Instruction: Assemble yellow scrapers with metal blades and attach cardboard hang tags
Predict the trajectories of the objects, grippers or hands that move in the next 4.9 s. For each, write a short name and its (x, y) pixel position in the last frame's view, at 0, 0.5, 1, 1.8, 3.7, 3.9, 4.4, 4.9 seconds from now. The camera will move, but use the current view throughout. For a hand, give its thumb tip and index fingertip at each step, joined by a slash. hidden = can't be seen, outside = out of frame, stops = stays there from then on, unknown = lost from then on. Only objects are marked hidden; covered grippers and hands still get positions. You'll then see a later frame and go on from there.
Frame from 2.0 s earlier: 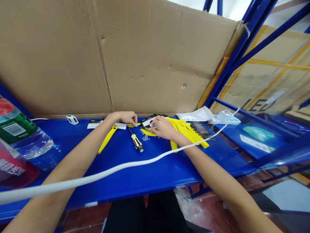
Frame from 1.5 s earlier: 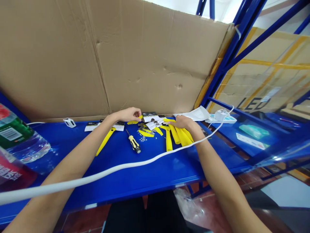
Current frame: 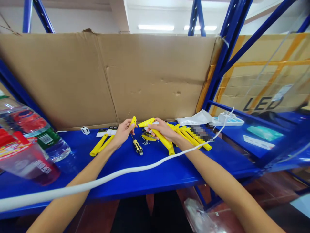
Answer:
yellow T-shaped scraper handle: (157, 133) (159, 128) (162, 130) (161, 125) (157, 142) stops
small yellow clamp plate: (133, 121) (141, 130) (142, 132) (139, 135) (138, 122) (141, 120) (138, 124) (139, 129)
metal scraper blade: hidden (148, 127) (148, 127) (147, 129) (142, 133) (142, 133) stops
left hand: (137, 123)/(136, 121) (144, 132)/(144, 133) (145, 134)/(145, 134) (145, 131)/(145, 133) (141, 125)/(139, 119) (141, 126)/(137, 122) (134, 121)/(134, 122) (138, 123)/(138, 122)
right hand: (147, 124)/(151, 123) (154, 131)/(156, 127) (154, 133)/(155, 128) (149, 122)/(157, 121) (141, 132)/(147, 139) (141, 133)/(146, 139) (139, 136)/(147, 143) (139, 136)/(146, 142)

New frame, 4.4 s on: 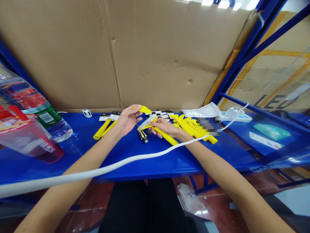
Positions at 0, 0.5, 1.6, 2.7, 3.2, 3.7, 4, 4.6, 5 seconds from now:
small yellow clamp plate: (145, 110) (144, 116) (151, 120) (152, 119) (152, 118) (150, 118) (151, 118) stops
left hand: (141, 107)/(140, 108) (145, 110)/(143, 109) (152, 118)/(154, 115) (152, 119)/(156, 117) (152, 119)/(154, 117) (152, 117)/(150, 118) (152, 118)/(149, 117) (151, 118)/(148, 114) (150, 116)/(149, 113)
right hand: (145, 123)/(152, 131) (145, 123)/(152, 130) (146, 122)/(150, 126) (146, 123)/(151, 125) (146, 123)/(150, 124) (147, 123)/(150, 123) (146, 124)/(150, 123) (146, 124)/(150, 124) (146, 122)/(152, 123)

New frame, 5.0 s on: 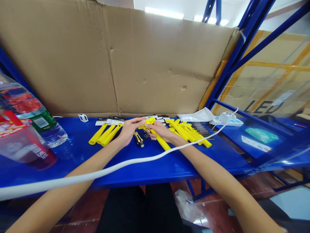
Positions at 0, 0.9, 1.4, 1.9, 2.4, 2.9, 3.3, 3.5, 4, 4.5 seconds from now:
right hand: (142, 126)/(148, 127) (143, 125)/(147, 127) (144, 120)/(147, 126) (143, 121)/(149, 128) (144, 123)/(150, 127) (144, 124)/(150, 128) (144, 124)/(149, 128) (145, 124)/(150, 127) (146, 121)/(150, 125) (146, 121)/(150, 126)

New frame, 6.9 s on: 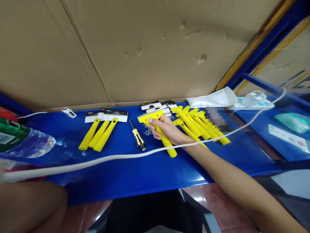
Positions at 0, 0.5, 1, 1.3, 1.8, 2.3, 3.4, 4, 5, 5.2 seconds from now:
yellow T-shaped scraper handle: (161, 134) (163, 134) (167, 128) (170, 129) (166, 134) (168, 129) (166, 133) (166, 136) (164, 141) (168, 135)
small yellow clamp plate: (151, 116) (152, 117) (159, 108) (164, 109) (158, 114) (163, 110) (159, 115) (157, 117) (153, 123) (160, 115)
right hand: (148, 119)/(154, 129) (147, 119)/(155, 128) (154, 111)/(160, 120) (160, 110)/(163, 117) (155, 116)/(155, 123) (159, 111)/(160, 118) (155, 117)/(156, 124) (153, 119)/(156, 126) (147, 127)/(152, 134) (155, 117)/(159, 123)

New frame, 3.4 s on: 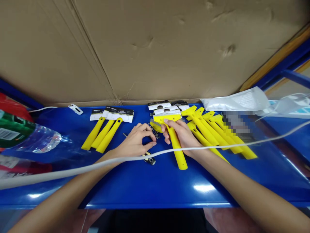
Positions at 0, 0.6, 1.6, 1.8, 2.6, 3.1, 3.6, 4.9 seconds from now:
yellow T-shaped scraper handle: (174, 140) (174, 143) (171, 151) (176, 143) (175, 145) (172, 155) (173, 164) (170, 151)
small yellow clamp plate: (167, 118) (165, 121) (160, 128) (169, 119) (165, 122) (154, 134) (155, 141) (166, 125)
left hand: (155, 143)/(156, 143) (151, 131)/(151, 133) (153, 129)/(151, 123) (152, 128)/(151, 129) (152, 136)/(151, 137) (150, 125)/(149, 128) (158, 138)/(158, 141) (162, 144)/(166, 128)
right hand: (163, 120)/(163, 128) (160, 123)/(163, 131) (153, 132)/(158, 141) (163, 121)/(166, 128) (160, 124)/(166, 129) (150, 138)/(157, 146) (146, 148)/(154, 155) (157, 129)/(159, 134)

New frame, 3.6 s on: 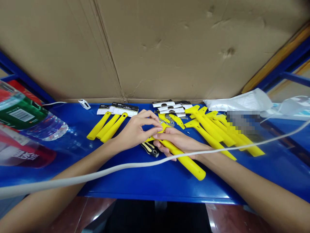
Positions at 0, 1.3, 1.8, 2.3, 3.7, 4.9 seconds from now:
yellow T-shaped scraper handle: (177, 153) (174, 141) (174, 129) (178, 118) (168, 114) (130, 121)
small yellow clamp plate: (160, 131) (170, 116) hidden hidden hidden hidden
metal scraper blade: hidden hidden hidden (190, 94) (183, 96) (144, 94)
left hand: (162, 128)/(163, 132) (166, 134)/(170, 119) (183, 135)/(178, 110) (190, 117)/(189, 103) (164, 117)/(181, 107) (135, 118)/(138, 96)
right hand: (151, 136)/(157, 145) (162, 118)/(163, 125) (173, 108)/(171, 114) (180, 106)/(179, 105) (170, 121)/(166, 105) (159, 130)/(156, 131)

